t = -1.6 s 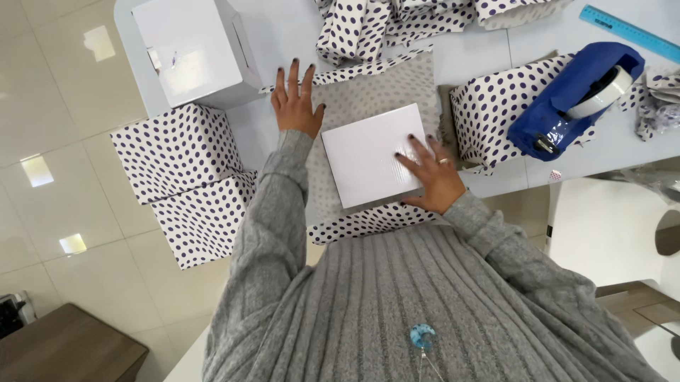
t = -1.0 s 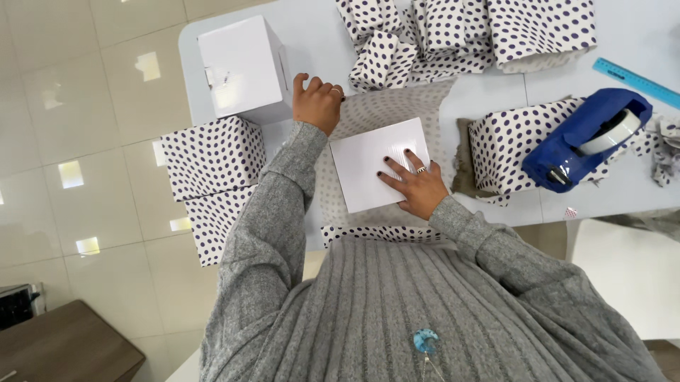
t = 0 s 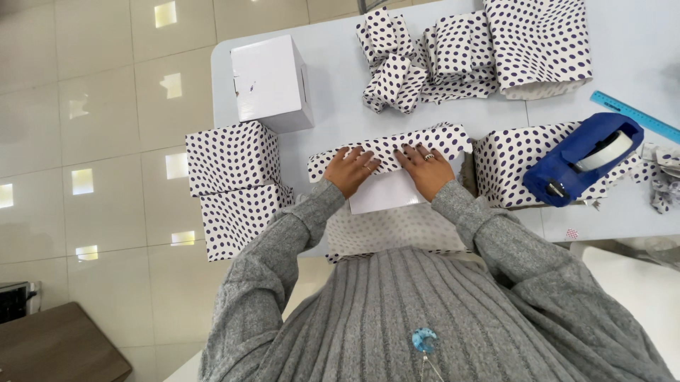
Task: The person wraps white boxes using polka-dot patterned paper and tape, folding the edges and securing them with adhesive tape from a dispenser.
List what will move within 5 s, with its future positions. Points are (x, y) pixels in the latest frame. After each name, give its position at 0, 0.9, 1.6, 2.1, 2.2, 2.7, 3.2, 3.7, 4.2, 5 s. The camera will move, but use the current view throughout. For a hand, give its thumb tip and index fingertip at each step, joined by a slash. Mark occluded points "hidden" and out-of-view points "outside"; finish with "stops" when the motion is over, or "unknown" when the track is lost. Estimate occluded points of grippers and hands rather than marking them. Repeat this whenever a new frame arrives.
left hand: (363, 171)/(376, 162) (368, 215)/(356, 171) (304, 154)/(308, 151) (389, 216)/(390, 174) (385, 212)/(390, 175) (383, 212)/(389, 176) (383, 209)/(390, 175) (391, 213)/(390, 174) (401, 215)/(390, 174) (370, 187)/(368, 180)
right hand: (412, 168)/(395, 153) (396, 210)/(398, 168) (396, 211)/(398, 172) (394, 209)/(394, 170) (401, 180)/(406, 156) (454, 132)/(457, 119) (442, 149)/(445, 144) (431, 258)/(429, 256) (431, 247)/(428, 241) (417, 176)/(422, 173)

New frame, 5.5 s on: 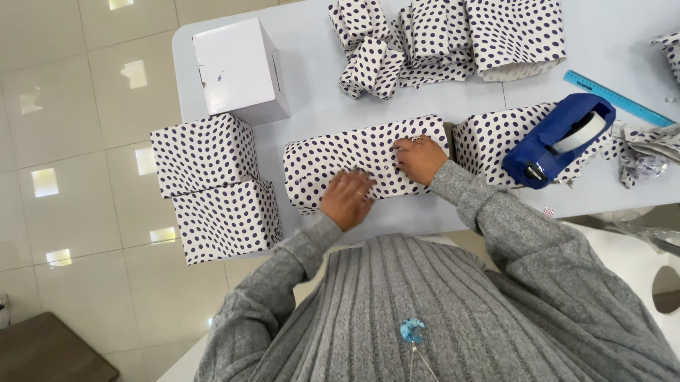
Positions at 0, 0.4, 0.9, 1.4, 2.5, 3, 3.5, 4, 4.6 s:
piece of clear tape: hidden hidden hidden (545, 161) (521, 178) (525, 177) (432, 169) (369, 160) (374, 168)
left hand: (376, 196)/(377, 179) (379, 221)/(383, 188) (376, 216)/(381, 187) (374, 216)/(381, 186) (372, 214)/(382, 184) (372, 214)/(382, 184) (372, 215)/(384, 184) (373, 216)/(381, 183) (387, 213)/(372, 168)
right hand: (397, 166)/(402, 161) (413, 160)/(422, 154) (518, 167)/(521, 163) (545, 170)/(545, 166) (518, 183)/(519, 183) (525, 180)/(522, 180) (435, 167)/(434, 163) (370, 161)/(372, 158) (386, 176)/(389, 174)

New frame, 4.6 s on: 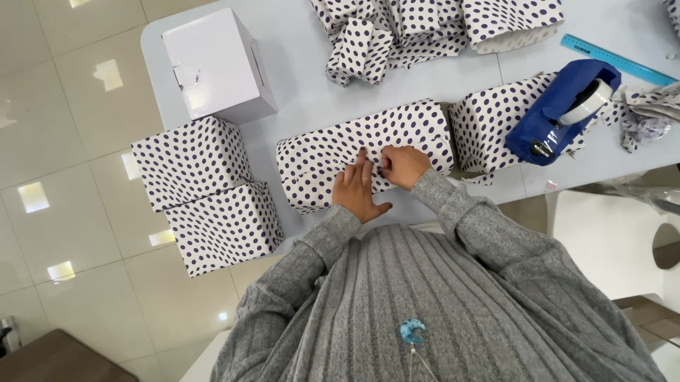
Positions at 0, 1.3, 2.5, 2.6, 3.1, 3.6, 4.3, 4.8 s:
white cardboard box: hidden hidden hidden hidden hidden hidden (380, 209) (377, 183)
polka-dot wrapping paper sheet: (363, 154) (365, 175) (362, 189) (362, 189) (365, 183) (365, 185) (379, 184) (378, 185)
left hand: (389, 207)/(370, 163) (328, 161)/(329, 161) (347, 130)/(343, 128) (349, 131)/(339, 129) (320, 126)/(323, 99) (341, 171)/(339, 136) (333, 124)/(335, 122) (312, 168)/(319, 154)
right hand: (384, 170)/(387, 167) (404, 193)/(399, 158) (387, 131)/(388, 133) (384, 129)/(384, 133) (399, 133)/(384, 130) (397, 145)/(388, 138) (383, 124)/(382, 122) (393, 150)/(398, 139)

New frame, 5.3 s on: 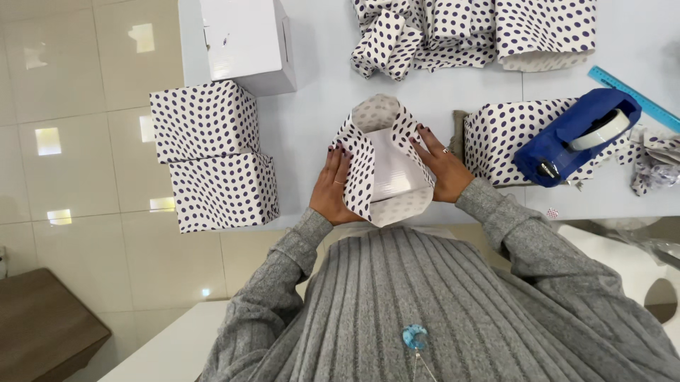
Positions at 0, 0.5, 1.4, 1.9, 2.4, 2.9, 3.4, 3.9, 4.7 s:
white cardboard box: (389, 166) (390, 171) (392, 181) hidden hidden hidden hidden hidden hidden
left hand: (377, 217)/(348, 152) (375, 195)/(374, 190) (362, 172)/(364, 134) (364, 166)/(380, 158) (378, 206)/(373, 181) (367, 172)/(359, 177) (393, 192)/(391, 170) (402, 210)/(402, 164) (396, 206)/(399, 164)
right hand: (408, 197)/(407, 142) (404, 192)/(394, 182) (404, 152)/(391, 121) (405, 150)/(381, 155) (410, 196)/(412, 188) (401, 165)/(413, 164) (412, 163)/(395, 149) (466, 178)/(461, 166) (558, 163)/(554, 163)

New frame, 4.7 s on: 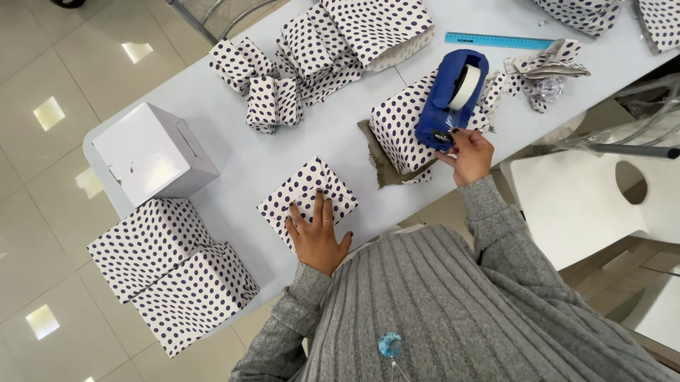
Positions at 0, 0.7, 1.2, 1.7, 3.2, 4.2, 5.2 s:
polka-dot wrapping paper sheet: (308, 202) (307, 199) (308, 199) (308, 199) (308, 203) (313, 200) (291, 195)
piece of clear tape: (450, 126) (434, 149) (434, 152) (402, 166) (303, 192) hidden hidden
left hand: (346, 234)/(326, 199) (344, 233)/(326, 198) (344, 234)/(326, 199) (346, 233)/(326, 197) (347, 234)/(326, 200) (264, 227)/(278, 227) (273, 233)/(265, 205)
right hand: (454, 132)/(452, 132) (432, 157)/(431, 158) (435, 153)/(435, 153) (403, 162)/(401, 162) (304, 186)/(308, 187) (319, 154)/(340, 155) (330, 200)/(324, 156)

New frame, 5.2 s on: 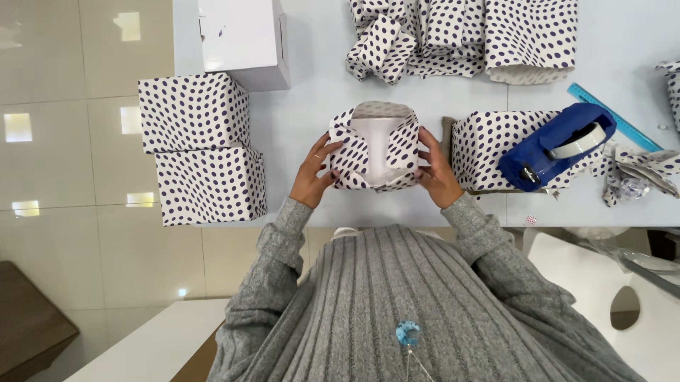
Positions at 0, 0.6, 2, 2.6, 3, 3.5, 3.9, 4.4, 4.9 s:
polka-dot wrapping paper sheet: (375, 146) (376, 151) (378, 153) (376, 151) (377, 150) (380, 153) stops
left hand: (343, 171)/(342, 142) (367, 195)/(373, 180) (357, 207)/(345, 152) (359, 186)/(358, 174) (361, 177)/(360, 156) (359, 182)/(359, 153) (365, 187)/(356, 150) (367, 184)/(358, 161) (341, 155)/(336, 121)
right hand: (413, 172)/(421, 129) (386, 195)/(380, 177) (399, 207)/(403, 158) (391, 183)/(387, 172) (393, 175)/(409, 168) (395, 172)/(411, 151) (391, 176)/(402, 150) (394, 172)/(404, 156) (417, 161)/(422, 126)

